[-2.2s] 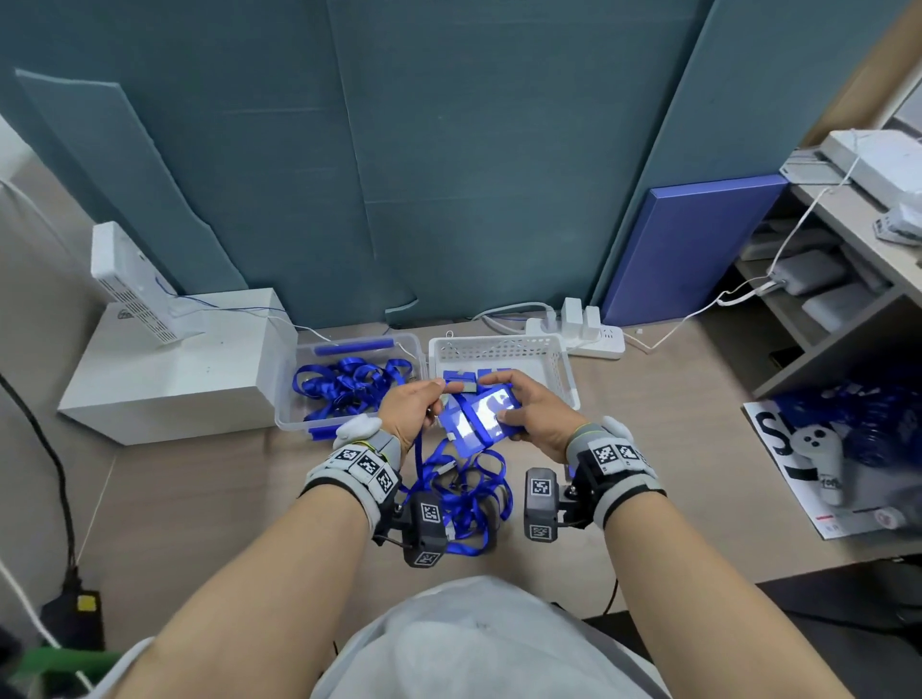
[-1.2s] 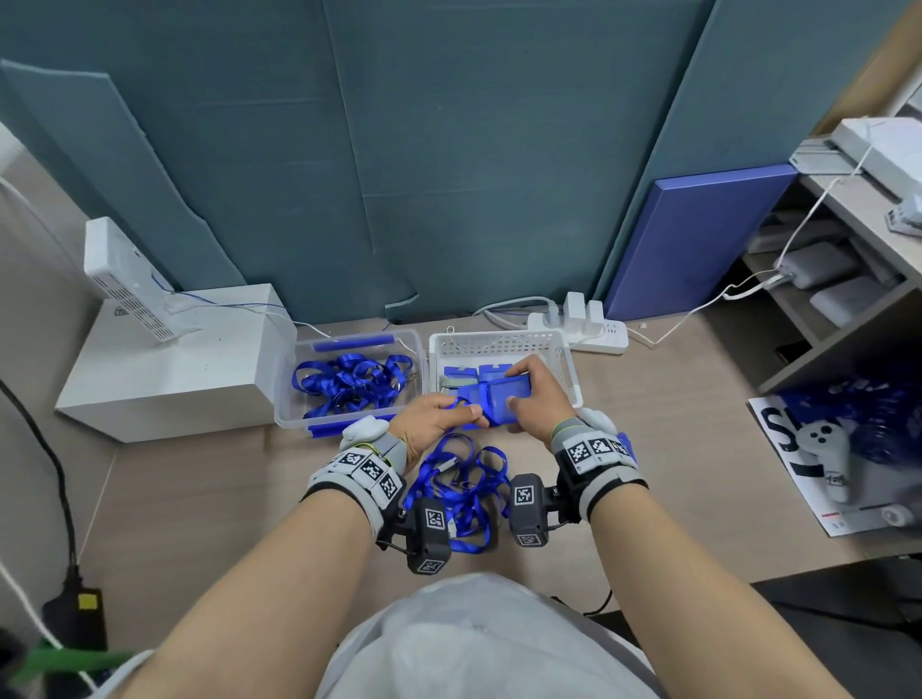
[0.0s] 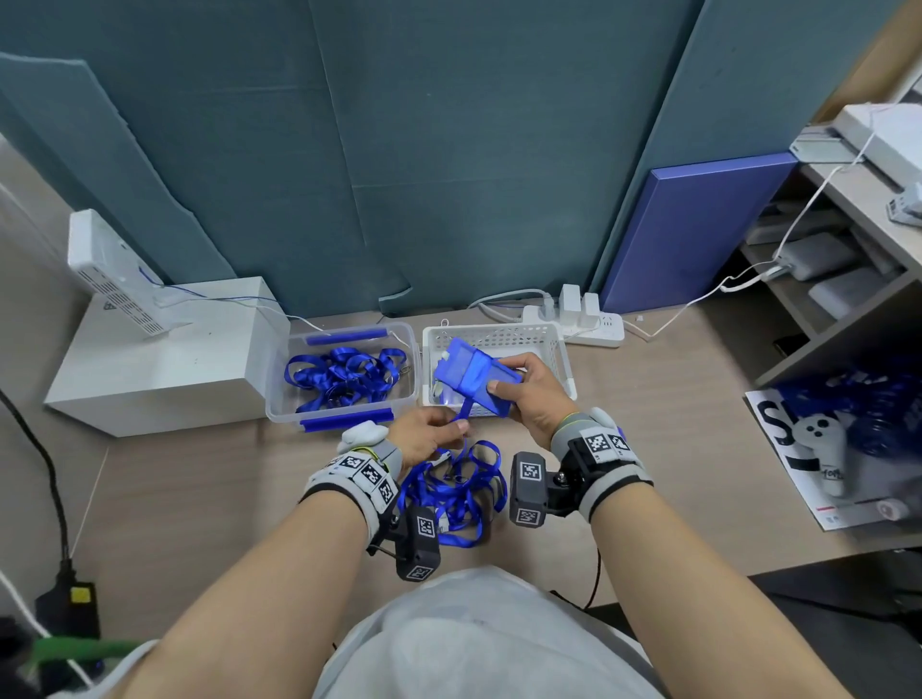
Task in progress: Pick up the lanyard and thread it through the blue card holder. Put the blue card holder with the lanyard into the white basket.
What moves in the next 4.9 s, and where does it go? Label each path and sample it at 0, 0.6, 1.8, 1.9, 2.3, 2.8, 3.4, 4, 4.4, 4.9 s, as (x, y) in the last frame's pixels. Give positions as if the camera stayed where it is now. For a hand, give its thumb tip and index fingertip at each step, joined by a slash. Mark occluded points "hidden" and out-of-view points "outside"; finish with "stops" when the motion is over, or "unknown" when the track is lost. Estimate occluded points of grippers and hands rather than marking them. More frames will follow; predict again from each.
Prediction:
blue card holder: (478, 378) (479, 395) (469, 408) (469, 408) (474, 395) (467, 399) (466, 404) (474, 406) (491, 408) (509, 366)
blue lanyard: (471, 392) (475, 386) (471, 395) (470, 395) (472, 397) (466, 404) (466, 404) (477, 406) (492, 409) (510, 366)
left hand: (467, 423)/(467, 430) (453, 375)/(442, 383) (458, 401)/(460, 391) (457, 398)/(462, 393) (459, 404)/(461, 403) (454, 402)/(463, 409) (438, 412)/(456, 403) (453, 415)/(445, 383) (471, 409)/(458, 387) (488, 344)/(500, 328)
right hand: (489, 389)/(498, 370) (488, 414)/(471, 391) (469, 421)/(464, 405) (468, 423)/(465, 408) (478, 419)/(477, 394) (466, 426)/(475, 408) (481, 409)/(485, 409) (507, 400)/(508, 402) (526, 404)/(527, 401) (568, 384)/(567, 354)

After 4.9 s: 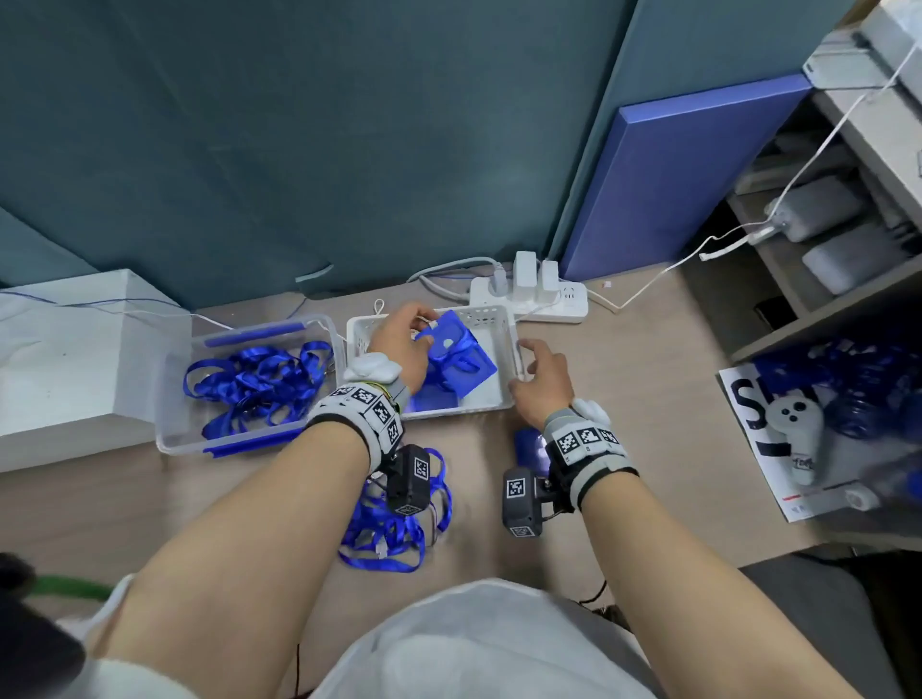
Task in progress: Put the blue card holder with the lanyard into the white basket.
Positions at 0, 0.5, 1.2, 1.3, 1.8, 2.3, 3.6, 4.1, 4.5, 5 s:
blue card holder: (457, 355) (481, 380) (486, 375) (488, 373) (476, 368) stops
blue lanyard: (457, 357) (481, 381) (488, 378) (486, 377) (477, 373) stops
blue card holder: (530, 448) (530, 448) (530, 448) (530, 448) (556, 457) (552, 471) (393, 527) (343, 534) (323, 536) (317, 538)
blue lanyard: (392, 522) (392, 522) (392, 522) (392, 522) (392, 522) (392, 522) (367, 555) (336, 571) (327, 575) (323, 578)
left hand: (423, 343)/(437, 323) (466, 351)/(476, 340) (472, 361)/(485, 354) (489, 381)/(497, 378) (527, 462)/(508, 461) (505, 442)/(513, 453) (361, 486)/(367, 497) (323, 486)/(325, 504) (305, 488)/(313, 502) (308, 484)/(313, 500)
right hand: (520, 383)/(520, 345) (524, 375)/(517, 333) (553, 405)/(559, 392) (567, 424)/(575, 407) (575, 475)/(579, 445) (539, 442)/(539, 434) (386, 495)/(385, 486) (337, 505)/(341, 499) (324, 507)/(324, 504) (303, 512)/(323, 502)

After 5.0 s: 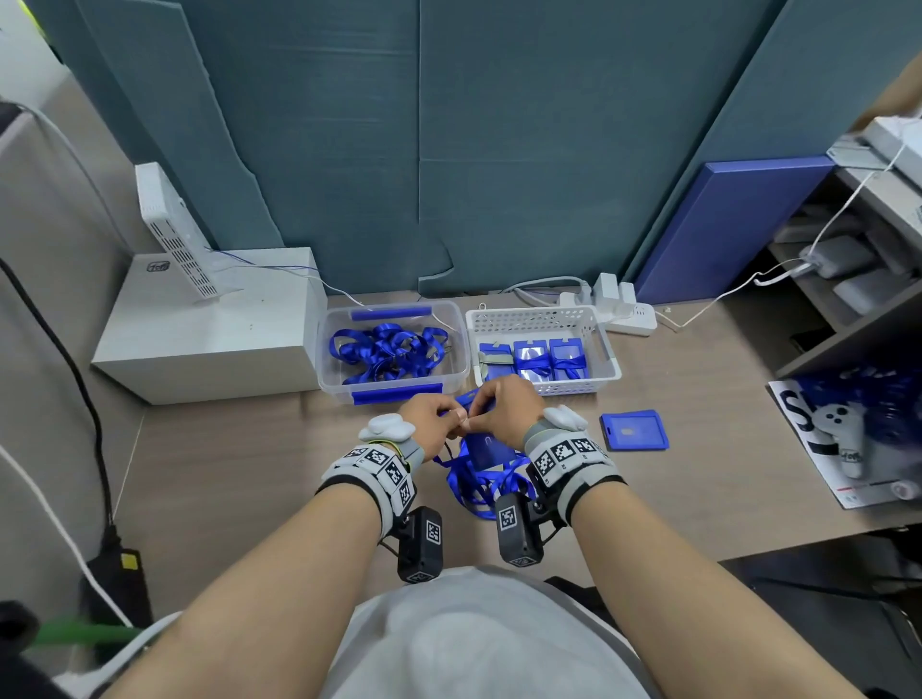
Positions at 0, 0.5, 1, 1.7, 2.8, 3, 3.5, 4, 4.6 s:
left hand: (461, 413)/(468, 423) (460, 411)/(467, 423) (460, 415)/(465, 422) (462, 420)/(469, 427) (461, 419)/(459, 422) (456, 417)/(459, 425) (454, 426)/(454, 432) stops
right hand: (460, 432)/(476, 425) (467, 427)/(478, 427) (472, 431)/(481, 431) (468, 435)/(482, 427) (482, 429)/(474, 423) (480, 427)/(475, 419) (481, 432)/(476, 421) stops

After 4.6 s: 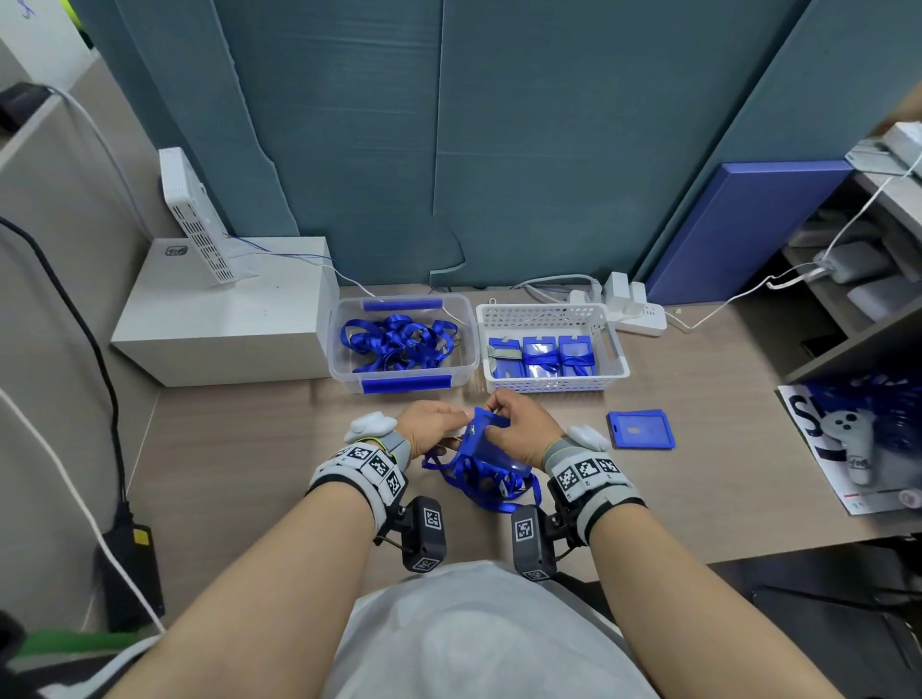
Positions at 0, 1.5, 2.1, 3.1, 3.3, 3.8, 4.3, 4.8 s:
blue card holder: (488, 438) (530, 365) (555, 328) (553, 316) (553, 370) (564, 339) (567, 359) (550, 374)
blue lanyard: (484, 480) (501, 431) (525, 414) (540, 418) (536, 414) (519, 409) (553, 348) (543, 366)
left hand: (472, 416)/(466, 426) (490, 375)/(508, 360) (495, 366)/(523, 337) (548, 317)/(564, 341) (539, 308)/(555, 314) (527, 354)/(546, 359) (584, 349)/(584, 363) (523, 310)/(535, 338)
right hand: (489, 429)/(487, 420) (540, 363)/(534, 360) (558, 327)/(546, 309) (561, 321)/(560, 303) (574, 352)/(552, 348) (578, 336)/(559, 308) (581, 351)/(553, 338) (561, 359)/(547, 329)

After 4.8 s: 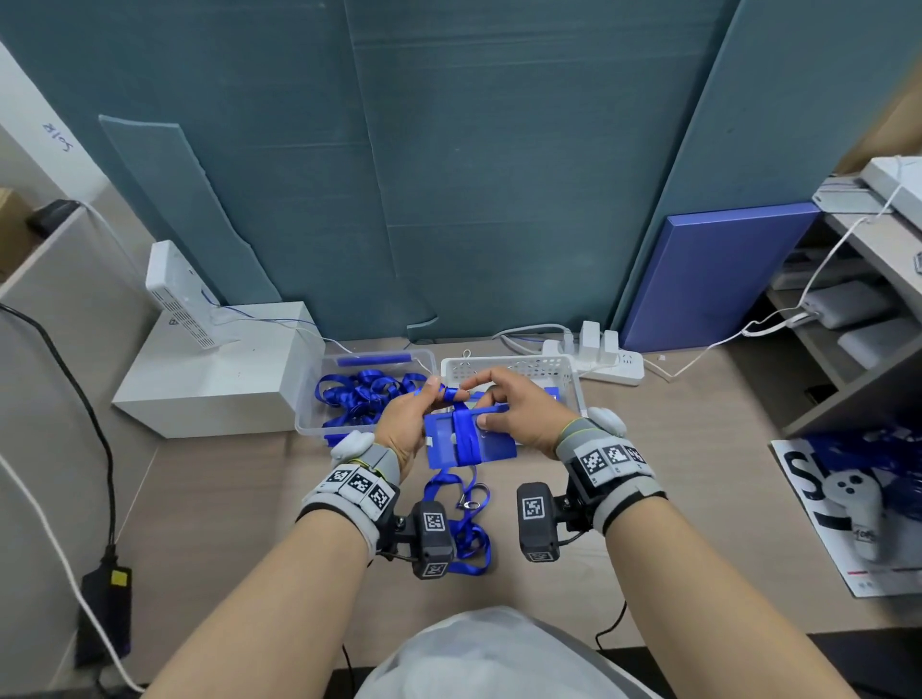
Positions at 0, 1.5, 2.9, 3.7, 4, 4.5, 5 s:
blue card holder: (470, 437) (486, 409) (474, 426) (470, 421) (466, 422) (470, 430) (479, 424)
blue lanyard: (462, 428) (478, 410) (476, 415) (470, 423) (466, 423) (471, 431) (481, 425)
left hand: (439, 375)/(462, 399) (452, 425)/(450, 430) (462, 417)/(467, 417) (457, 427)/(468, 431) (451, 426)/(462, 421) (452, 430)/(446, 398) (453, 415)/(450, 406)
right hand: (481, 422)/(465, 392) (509, 418)/(503, 405) (487, 438)/(473, 427) (474, 446)/(478, 432) (483, 434)/(488, 435) (501, 421)/(499, 426) (506, 414)/(509, 416)

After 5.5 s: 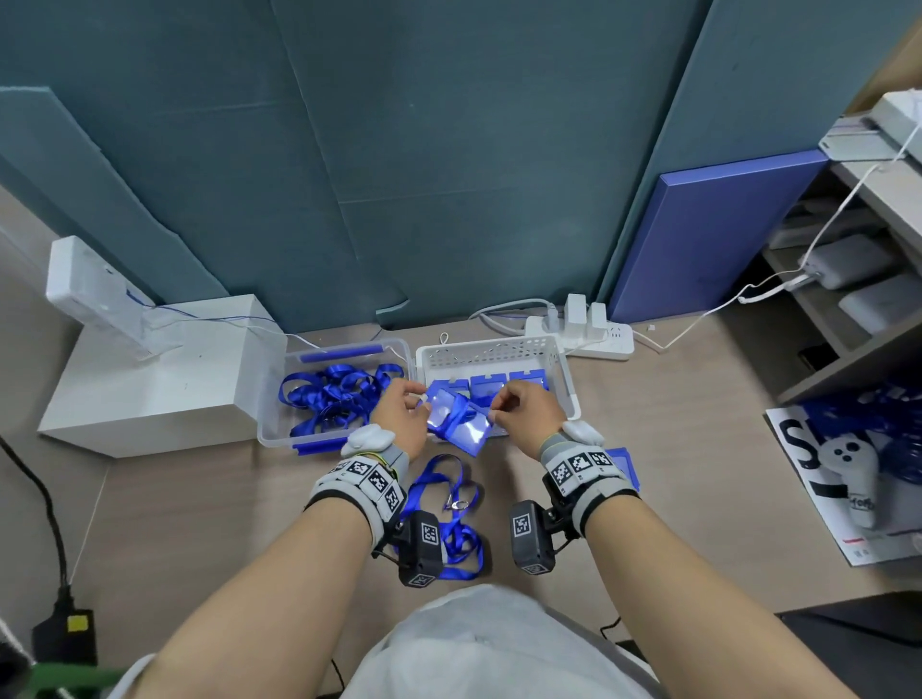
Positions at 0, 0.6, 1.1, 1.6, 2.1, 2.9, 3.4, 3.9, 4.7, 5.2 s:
blue card holder: (460, 418) (452, 400) (456, 405) (452, 397) stops
blue lanyard: (457, 418) (454, 398) stops
blue card holder: (622, 467) (622, 467) (622, 467) (622, 467) (596, 471) (560, 479) (510, 501) (499, 497) (478, 493) (466, 477)
blue lanyard: (449, 519) (449, 519) (449, 519) (449, 519) (449, 519) (449, 519) (457, 515) (453, 536) (437, 553) (439, 554)
left hand: (424, 403)/(426, 390) (440, 371)/(449, 365) (443, 387)/(453, 367) (473, 403)/(487, 394) (577, 487)/(562, 477) (507, 460)/(524, 464) (455, 509)/(458, 495) (451, 493)/(446, 493) (448, 477)/(453, 469) (423, 446)/(427, 447)
right hand: (492, 419)/(495, 415) (488, 432)/(502, 428) (488, 433)/(502, 428) (550, 417)/(549, 409) (607, 490)/(604, 454) (561, 470)/(550, 458) (514, 492)/(495, 470) (511, 485)/(486, 490) (464, 469)/(466, 479) (458, 466)/(460, 442)

